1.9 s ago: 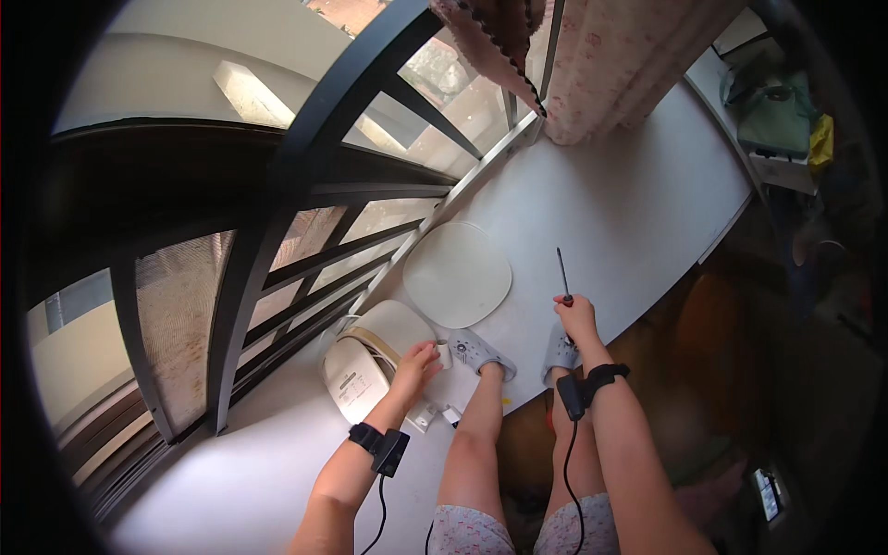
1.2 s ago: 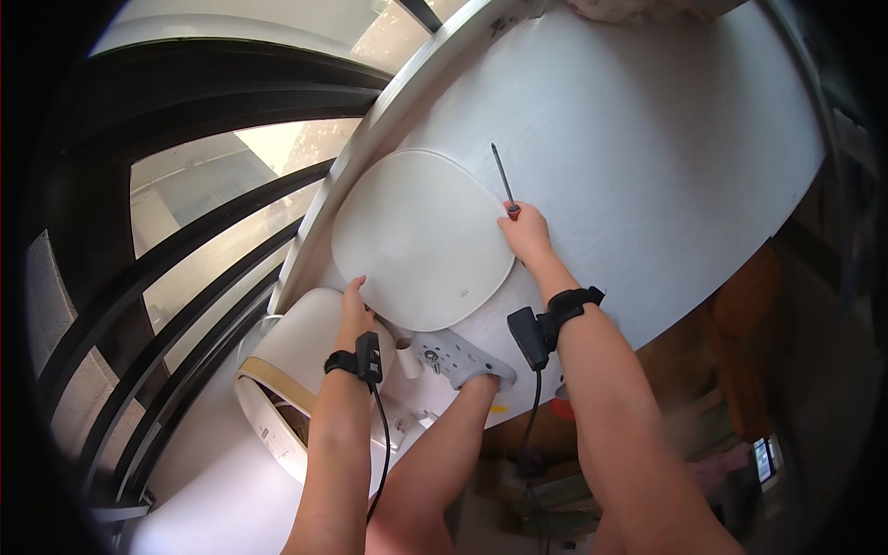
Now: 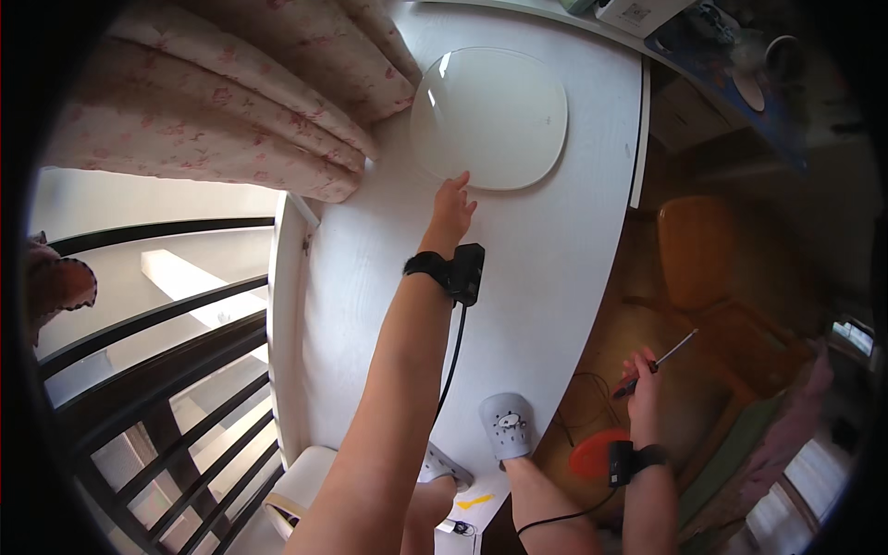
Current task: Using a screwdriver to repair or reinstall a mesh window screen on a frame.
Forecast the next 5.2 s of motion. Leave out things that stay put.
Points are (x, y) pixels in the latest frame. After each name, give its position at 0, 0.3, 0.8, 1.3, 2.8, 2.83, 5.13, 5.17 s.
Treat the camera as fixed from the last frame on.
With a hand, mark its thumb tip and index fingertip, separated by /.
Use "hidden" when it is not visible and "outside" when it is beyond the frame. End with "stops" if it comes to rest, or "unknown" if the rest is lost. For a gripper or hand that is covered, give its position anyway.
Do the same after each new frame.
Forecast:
red-handled screwdriver: (653, 366) (608, 399) outside outside outside outside hidden hidden
left hand: (467, 171)/(465, 173) (478, 377)/(485, 351) outside unknown
right hand: (638, 357)/(642, 347) (609, 373)/(599, 386) outside unknown

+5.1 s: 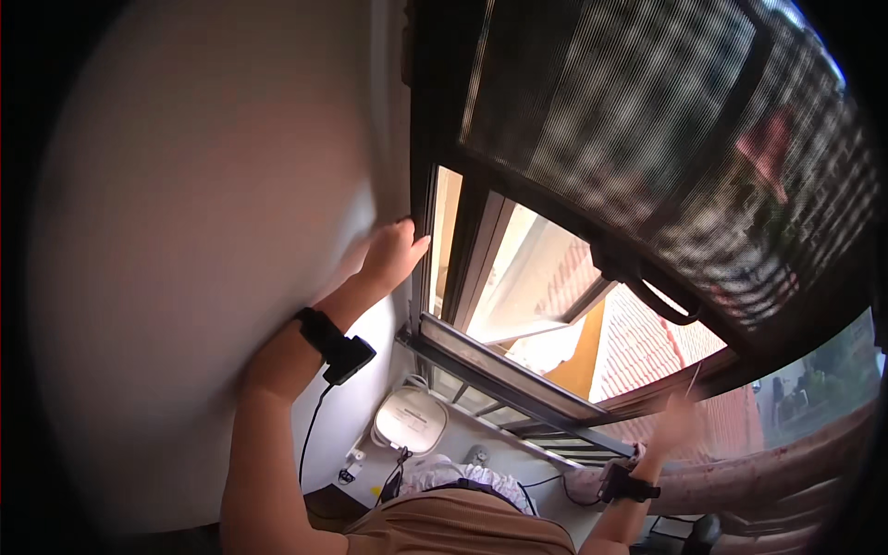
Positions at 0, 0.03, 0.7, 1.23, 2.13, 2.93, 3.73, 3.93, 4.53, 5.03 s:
red-handled screwdriver: (690, 388) (691, 399) (688, 406) (688, 407) (677, 402) (613, 547) outside outside outside (578, 537)
left hand: (421, 252)/(403, 253) (423, 251)/(406, 252) (419, 252)/(401, 255) (420, 250)/(401, 252) (409, 251)/(391, 250) (465, 333)/(458, 296) (535, 478)/(540, 473) (546, 506)/(547, 502) (531, 513)/(529, 507) (512, 495)/(513, 488)
right hand: (671, 397)/(679, 402) (672, 402)/(680, 407) (674, 403)/(682, 409) (676, 403)/(684, 408) (666, 404)/(674, 410) (608, 540)/(606, 543) outside outside outside (567, 543)/(570, 539)

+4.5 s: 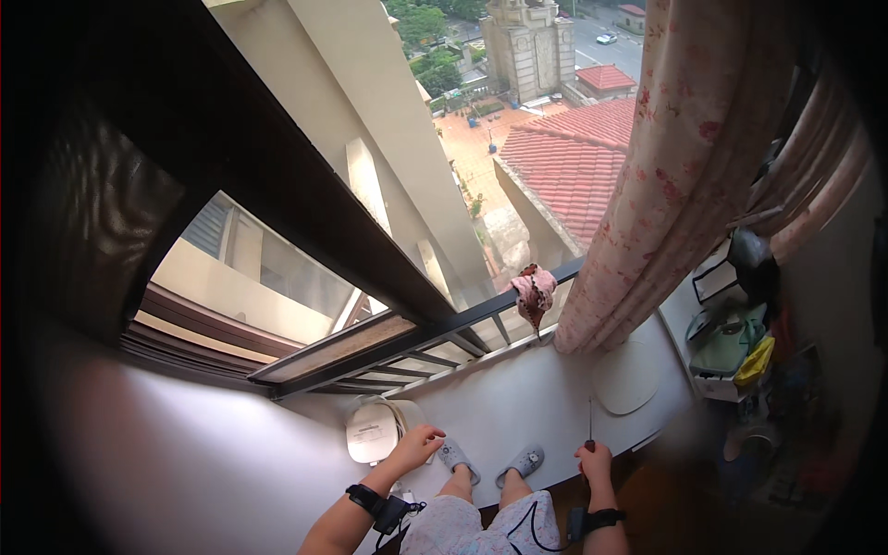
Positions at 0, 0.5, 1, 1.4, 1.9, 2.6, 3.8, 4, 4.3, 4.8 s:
red-handled screwdriver: (590, 438) (555, 413) (553, 436) (567, 450) (531, 389) (329, 213) (317, 171) (332, 159) (333, 168) (373, 185)
left hand: (441, 441)/(442, 436) (408, 438)/(408, 430) (437, 452)/(435, 452) (480, 438)/(478, 435) (390, 415)/(391, 408) (170, 348)/(156, 355) (155, 347)/(156, 360) stops
right hand: (581, 449)/(580, 452) (548, 428)/(548, 421) (547, 450)/(548, 444) (554, 461)/(558, 454) (511, 404)/(516, 400) (322, 209)/(338, 196) (309, 172)/(336, 186) (322, 168)/(347, 177) (327, 170)/(351, 179) (365, 171)/(382, 171)

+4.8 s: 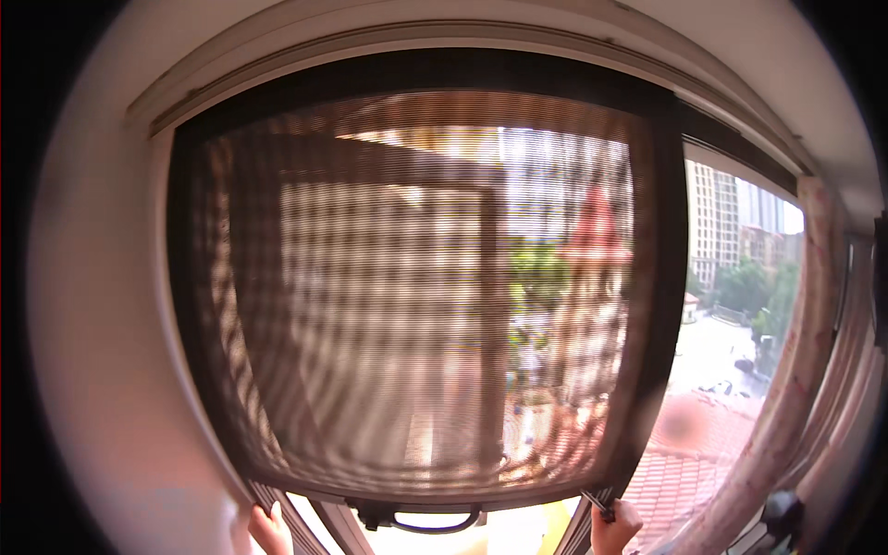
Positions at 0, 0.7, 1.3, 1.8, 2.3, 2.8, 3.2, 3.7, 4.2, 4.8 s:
red-handled screwdriver: (604, 509) (632, 517) (634, 518) (644, 514) (649, 543) outside outside outside outside outside
left hand: (279, 501)/(270, 510) (252, 502)/(244, 510) (247, 499)/(235, 511) (248, 497)/(235, 510) outside outside outside outside outside outside
right hand: (602, 501)/(611, 503) (623, 508)/(634, 515) (621, 511)/(633, 512) (626, 507)/(638, 505) (621, 541)/(632, 533) outside outside outside outside outside

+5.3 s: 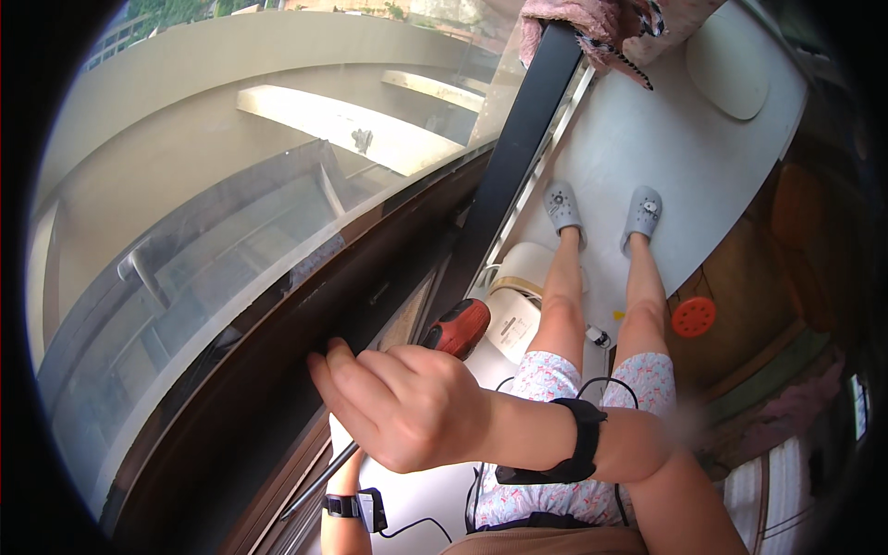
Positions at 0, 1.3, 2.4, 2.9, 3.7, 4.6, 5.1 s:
red-handled screwdriver: (398, 395) (560, 224) (509, 165) (578, 277) (510, 253) (531, 253) (533, 253)
left hand: (360, 379)/(350, 372) (373, 404)/(361, 395) (380, 345)/(382, 338) (388, 351)/(385, 343) (393, 350)/(392, 340) (394, 351)/(390, 339) (383, 352)/(385, 340)
right hand: (358, 397)/(333, 356) (517, 246)/(545, 220) (505, 200)/(506, 200) (538, 273)/(565, 271) (490, 246)/(494, 252) (500, 249)/(507, 259) (500, 247)/(508, 259)

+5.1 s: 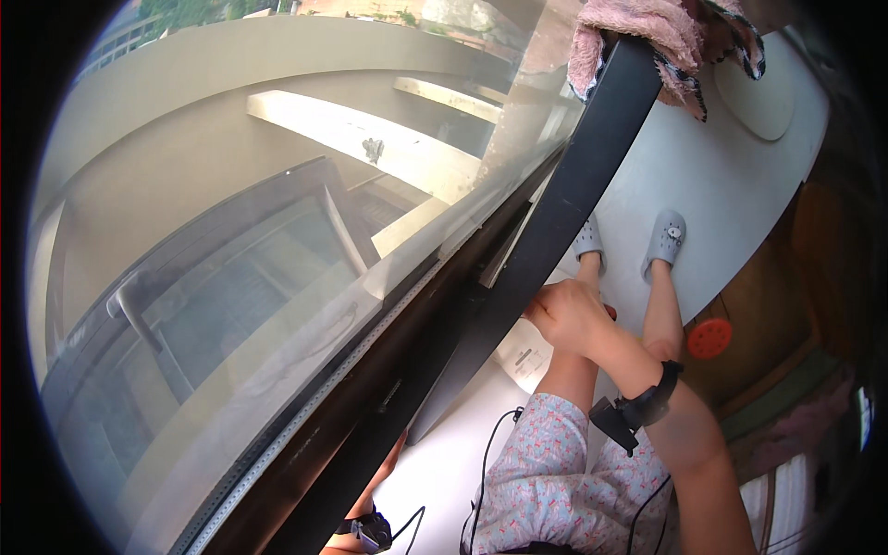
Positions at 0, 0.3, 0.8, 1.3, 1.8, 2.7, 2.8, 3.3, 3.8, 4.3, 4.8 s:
red-handled screwdriver: (555, 305) (555, 305) (521, 352) (526, 355) (529, 355) (531, 351) (530, 348) (536, 341) (538, 337) (600, 345) (616, 354)
left hand: (387, 411)/(388, 401) (391, 412)/(391, 401) (409, 418)/(398, 397) (392, 415)/(396, 402) (392, 445)/(380, 431) (391, 439)/(380, 431) (393, 438)/(383, 424) (392, 443)/(383, 444) (393, 442)/(384, 435) (409, 433)/(365, 404) (407, 389)/(391, 374)
right hand: (519, 300)/(526, 310) (520, 303)/(529, 308) (504, 353)/(491, 340) (506, 356)/(501, 352) (499, 359)/(498, 352) (489, 351)/(496, 332) (490, 351)/(492, 319) (513, 340)/(499, 299) (513, 338)/(495, 295) (571, 338)/(569, 342) (587, 351)/(588, 352)

